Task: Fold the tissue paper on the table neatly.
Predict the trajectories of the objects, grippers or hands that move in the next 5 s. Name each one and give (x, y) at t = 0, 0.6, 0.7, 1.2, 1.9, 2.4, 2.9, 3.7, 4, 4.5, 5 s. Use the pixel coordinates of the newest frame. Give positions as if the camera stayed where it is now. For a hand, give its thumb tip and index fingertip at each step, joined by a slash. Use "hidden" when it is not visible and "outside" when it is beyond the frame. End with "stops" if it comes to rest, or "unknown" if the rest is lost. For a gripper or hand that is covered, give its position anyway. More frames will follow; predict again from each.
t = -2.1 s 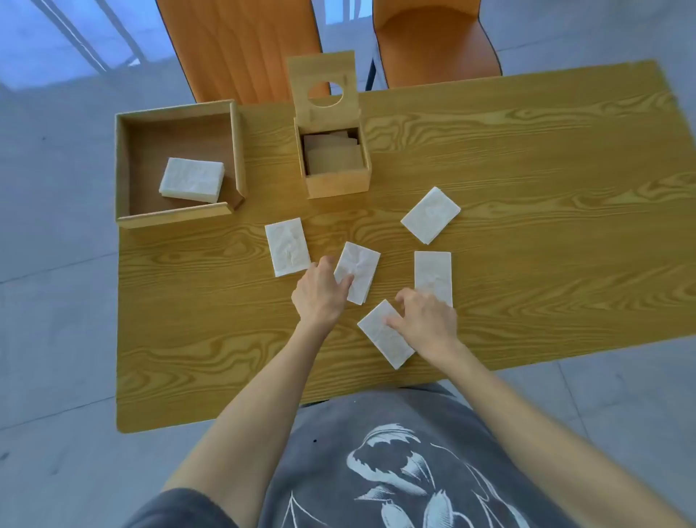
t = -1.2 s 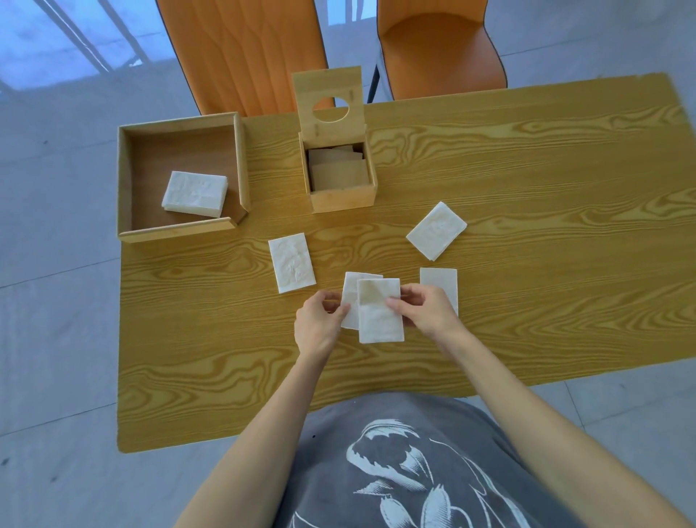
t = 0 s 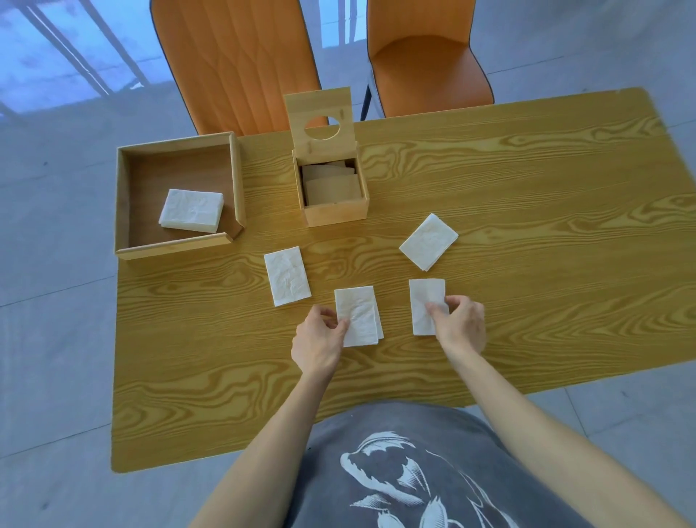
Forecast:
folded white tissue: (427, 306) (384, 300) (369, 305) (359, 315) (325, 310) (272, 336) (273, 332) hidden hidden hidden hidden
folded white tissue: (287, 275) (287, 275) (287, 275) (287, 275) (287, 275) (286, 275) (296, 272) (348, 308) (352, 306) (359, 287) (360, 281)
left hand: (346, 315)/(336, 315) (341, 315)/(337, 315) (342, 314)/(338, 316) (336, 311)/(338, 314) (319, 298)/(317, 297) (262, 331)/(262, 329) (254, 330)/(256, 325) (328, 305)/(339, 304) (345, 303)/(343, 299) (349, 284)/(345, 278) (347, 272)/(347, 270)
right hand: (430, 301)/(448, 301) (388, 300)/(402, 283) (373, 305)/(385, 285) (359, 308)/(379, 296) (321, 305)/(327, 296) (287, 271)/(310, 263) (305, 275)/(312, 274) (357, 312)/(365, 291) (358, 308)/(365, 294) (440, 237)/(449, 243) (431, 240)/(438, 248)

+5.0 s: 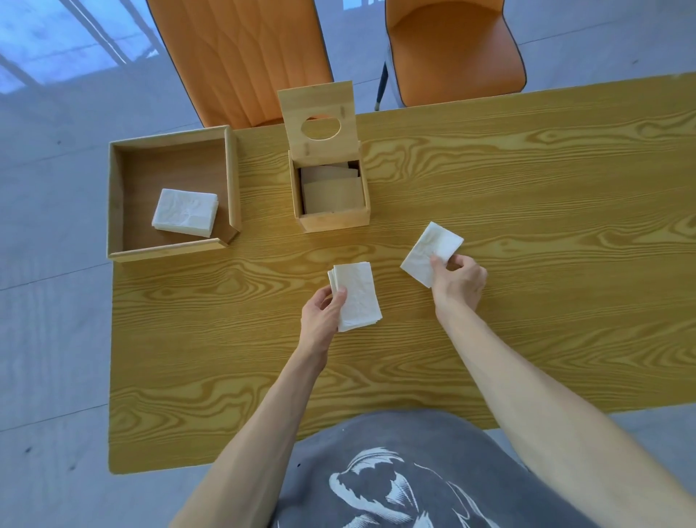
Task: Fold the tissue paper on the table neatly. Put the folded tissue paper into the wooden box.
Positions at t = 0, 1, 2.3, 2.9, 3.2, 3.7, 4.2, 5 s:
folded white tissue: (432, 254) (353, 322) (351, 313) (334, 201) (330, 180) (333, 194) (330, 190) (340, 192)
left hand: (343, 287)/(344, 284) (340, 314)/(346, 315) (329, 328)/(330, 318) (307, 191)/(302, 185) (302, 166)/(298, 166) (303, 171)/(298, 178) (294, 175)/(281, 171) (142, 206)/(135, 204)
right hand: (438, 253)/(445, 261) (356, 318)/(362, 313) (366, 320)/(366, 311) (355, 195)/(360, 185) (347, 168)/(353, 159) (345, 169)/(351, 172) (352, 173)/(353, 160) (194, 218)/(206, 207)

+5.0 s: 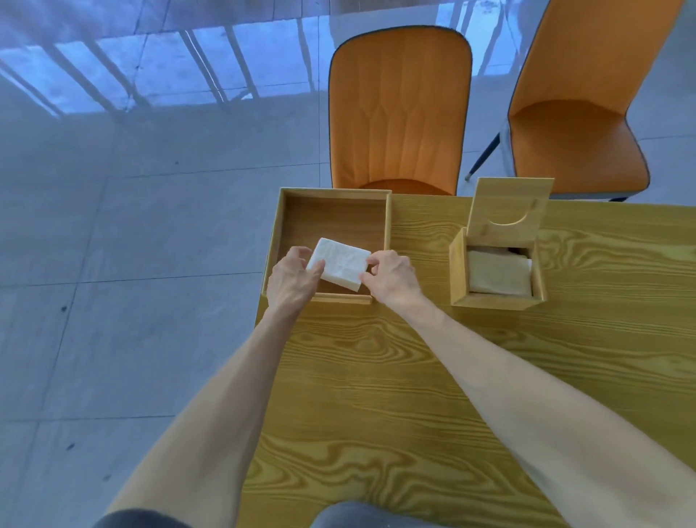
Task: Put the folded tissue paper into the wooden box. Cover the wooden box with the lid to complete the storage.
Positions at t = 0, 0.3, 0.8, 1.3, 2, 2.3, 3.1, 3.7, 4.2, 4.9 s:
thick stack of white tissues: (339, 263) (341, 263) (338, 266) (338, 270) (351, 268) (406, 264) (524, 275) (530, 265) (521, 266) (527, 268)
left hand: (323, 256)/(308, 250) (321, 246)/(301, 243) (325, 263)/(316, 260) (323, 282)/(328, 256) (335, 267)/(330, 253) (383, 255)/(382, 248) (478, 258)/(475, 251) (498, 253)/(478, 238) (488, 250)/(463, 232) (490, 213)/(475, 207)
right hand: (362, 274)/(368, 264) (357, 272)/(368, 269) (359, 274)/(368, 262) (352, 274)/(352, 260) (373, 269)/(374, 260) (429, 261)/(433, 251) (546, 263)/(542, 260) (538, 249)/(545, 272) (529, 255)/(548, 237) (540, 244)/(539, 209)

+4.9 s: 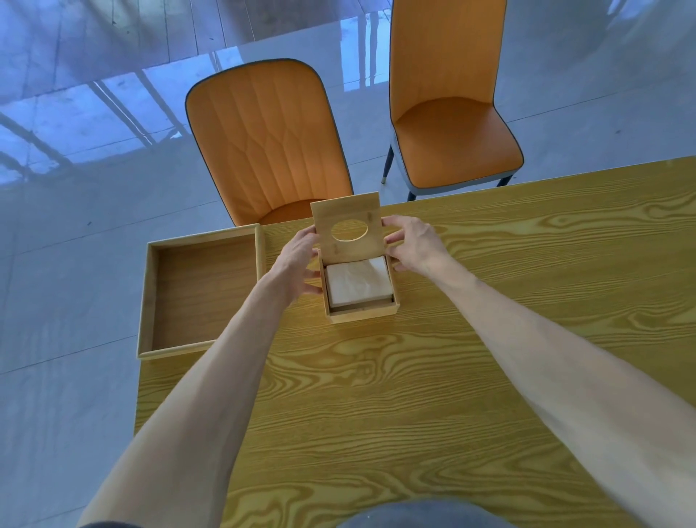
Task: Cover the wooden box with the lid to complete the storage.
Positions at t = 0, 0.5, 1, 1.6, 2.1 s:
wooden lid with oval hole: (349, 229) (354, 245) (355, 262) (357, 276) (357, 280)
left hand: (328, 234)/(323, 229) (323, 232)/(324, 240) (329, 264)/(320, 263) (333, 284)/(320, 274) (334, 285)/(320, 274)
right hand: (387, 251)/(382, 219) (396, 242)/(383, 240) (383, 258)/(384, 253) (383, 276)/(392, 264) (384, 283)/(393, 266)

